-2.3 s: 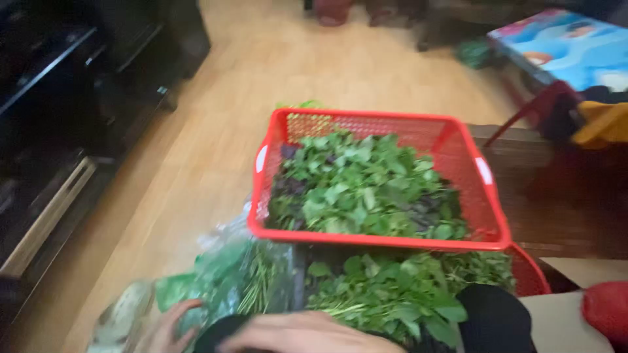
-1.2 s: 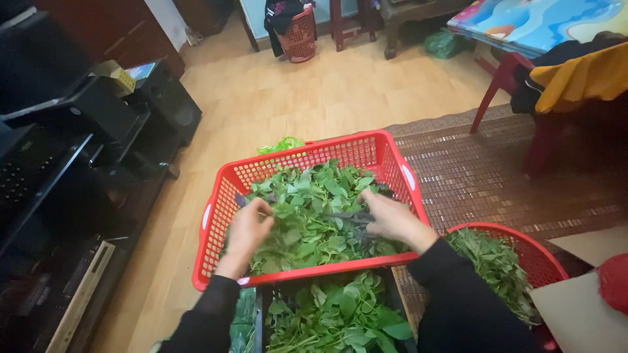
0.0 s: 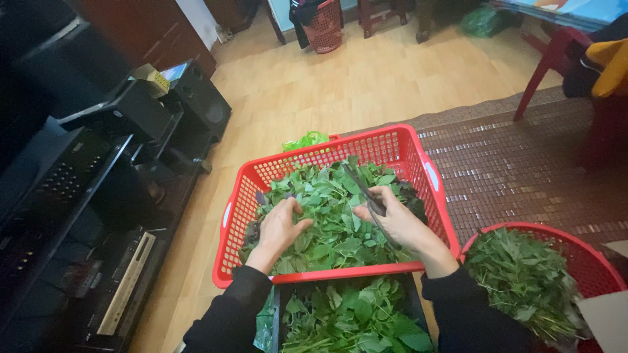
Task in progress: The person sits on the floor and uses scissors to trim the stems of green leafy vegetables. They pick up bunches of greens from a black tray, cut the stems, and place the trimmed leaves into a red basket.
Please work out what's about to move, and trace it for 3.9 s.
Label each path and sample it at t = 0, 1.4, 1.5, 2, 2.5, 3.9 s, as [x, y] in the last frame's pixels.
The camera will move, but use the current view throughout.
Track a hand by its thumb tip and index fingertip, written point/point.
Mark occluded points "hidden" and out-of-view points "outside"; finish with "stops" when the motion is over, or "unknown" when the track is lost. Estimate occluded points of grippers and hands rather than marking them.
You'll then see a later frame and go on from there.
black scissors: [371, 201] [391, 192] [390, 191] [393, 190] [346, 220] [373, 214]
left hand: [312, 224]/[300, 214] [290, 206]/[287, 201] [301, 229]/[295, 225] [303, 183]/[296, 171] [297, 169]/[287, 167] [266, 250]/[259, 229]
right hand: [352, 212]/[366, 194] [376, 193]/[381, 183] [375, 193]/[380, 182] [378, 199]/[386, 184] [325, 245]/[343, 218] [367, 245]/[377, 210]

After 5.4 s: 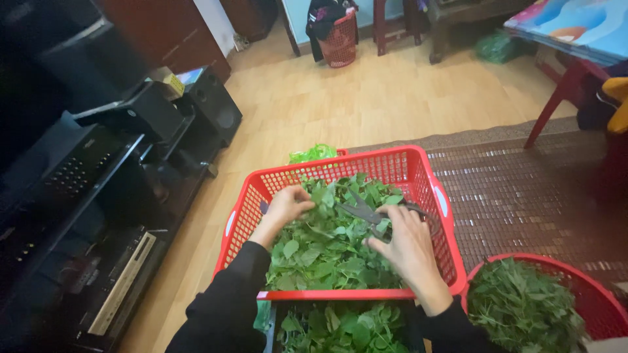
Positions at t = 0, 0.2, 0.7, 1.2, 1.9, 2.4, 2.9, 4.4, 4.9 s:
black scissors: [374, 218] [361, 222] [349, 238] [366, 232] [373, 241] [376, 220] [377, 217] [337, 237] [343, 234]
long thick leafy stem: hidden hidden hidden hidden hidden outside [338, 311] [298, 213] [295, 213]
small green leafy sprig: [322, 199] [318, 185] [320, 193] hidden hidden hidden hidden hidden hidden
left hand: [317, 210]/[312, 203] [310, 188]/[305, 188] [316, 202]/[312, 201] [301, 240]/[291, 204] outside outside outside/[265, 352] [283, 266]/[279, 259] [282, 265]/[280, 260]
right hand: [371, 246]/[378, 214] [343, 249]/[361, 219] [331, 249]/[342, 235] [352, 254]/[369, 238] [374, 265]/[377, 242] [375, 243]/[382, 212] [378, 242]/[383, 213] [329, 260]/[342, 227] [331, 260]/[347, 226]

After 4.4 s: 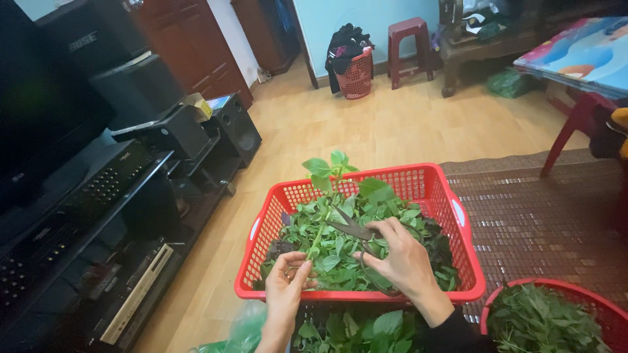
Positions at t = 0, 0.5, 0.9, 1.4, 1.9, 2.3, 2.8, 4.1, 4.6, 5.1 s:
black scissors: [363, 235] [368, 233] [361, 240] [359, 241] [360, 242] [365, 242] [363, 250] [371, 245] [392, 232] [394, 227]
long thick leafy stem: [325, 214] [322, 214] [321, 213] [320, 213] [318, 214] [313, 242] [296, 270] [251, 286] hidden hidden
left hand: [310, 263]/[306, 257] [309, 262]/[306, 258] [311, 264]/[308, 259] [311, 264]/[308, 260] [311, 265]/[309, 260] [288, 293]/[287, 287] [269, 301]/[268, 297] [224, 320]/[225, 313] outside [310, 259]/[307, 245]
right hand: [355, 257]/[368, 227] [357, 257]/[372, 226] [352, 264]/[363, 236] [351, 265]/[361, 237] [353, 265]/[361, 239] [353, 270]/[363, 240] [350, 277]/[361, 257] [362, 270]/[368, 251] [376, 249]/[386, 229] [377, 243]/[391, 222]

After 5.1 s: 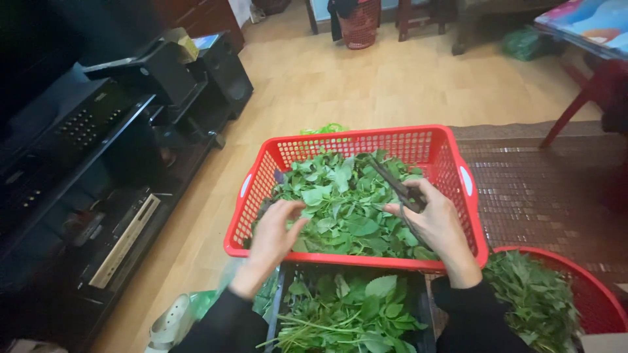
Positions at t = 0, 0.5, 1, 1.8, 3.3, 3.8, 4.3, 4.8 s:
black scissors: [402, 193] [401, 193] [401, 191] [406, 193] [407, 196] [396, 198] [392, 198] [390, 203]
small green leafy sprig: hidden hidden hidden hidden hidden hidden [334, 218] [327, 187]
left hand: [308, 221]/[306, 206] [325, 196]/[319, 194] [318, 206]/[320, 202] [360, 231]/[350, 215] [336, 185]/[334, 180] [330, 198]/[331, 192] [324, 234]/[327, 220] [324, 201]/[316, 202]
right hand: [383, 209]/[399, 187] [385, 210]/[398, 189] [387, 208]/[400, 190] [388, 209]/[403, 189] [388, 215]/[403, 193] [381, 224]/[398, 197] [381, 226]/[397, 198] [378, 229]/[392, 199]

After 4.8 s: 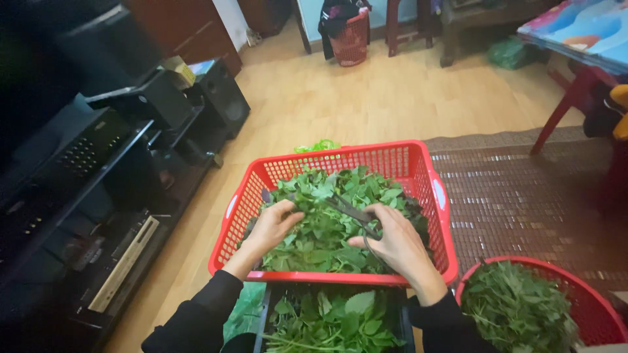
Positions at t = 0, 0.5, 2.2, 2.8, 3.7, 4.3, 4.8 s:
black scissors: [361, 218] [359, 221] [404, 214] [359, 219] outside [335, 310] [369, 329]
small green leafy sprig: [305, 204] [327, 199] hidden hidden hidden hidden hidden
left hand: [303, 217]/[295, 219] [325, 210]/[324, 208] outside/[209, 352] [251, 349]/[251, 342] [253, 326]/[255, 325] [255, 276]/[256, 274] [238, 324]/[235, 314]
right hand: [350, 245]/[363, 214] [344, 250]/[359, 217] [406, 225]/[414, 228] [350, 234]/[365, 218] outside [318, 321]/[325, 312] [358, 347]/[362, 328]

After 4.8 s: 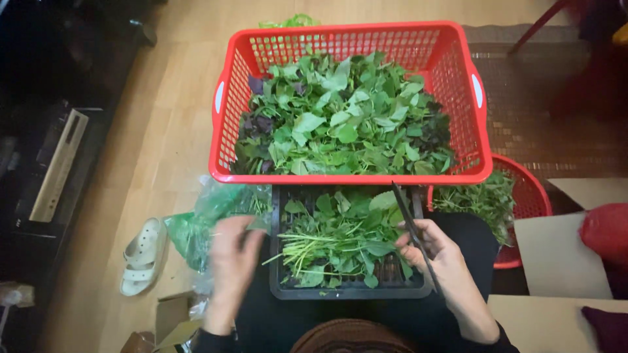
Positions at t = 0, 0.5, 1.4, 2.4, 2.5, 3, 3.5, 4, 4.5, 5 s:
black scissors: [412, 230] [414, 238] [401, 240] [361, 218] [359, 218] [355, 224] [358, 208] [354, 210] [391, 208] [397, 221]
thin leafy sprig: hidden [348, 240] [319, 161] [344, 185] [346, 182] [343, 173] [336, 163] [326, 162] [218, 204] hidden
left hand: [260, 234]/[256, 224] [338, 251]/[333, 242] [290, 163]/[289, 166] [303, 197]/[316, 191] [312, 194]/[319, 192] [317, 173]/[316, 164] [322, 173]/[320, 163] [311, 175]/[308, 170] [210, 217]/[207, 215] [273, 216]/[259, 199]
right hand: [403, 247]/[401, 229] [403, 257]/[405, 234] [391, 264]/[394, 234] [349, 228]/[342, 211] [350, 231]/[343, 214] [342, 235]/[341, 226] [339, 229]/[348, 209] [357, 220]/[336, 217] [401, 212]/[365, 207] [408, 230]/[375, 220]

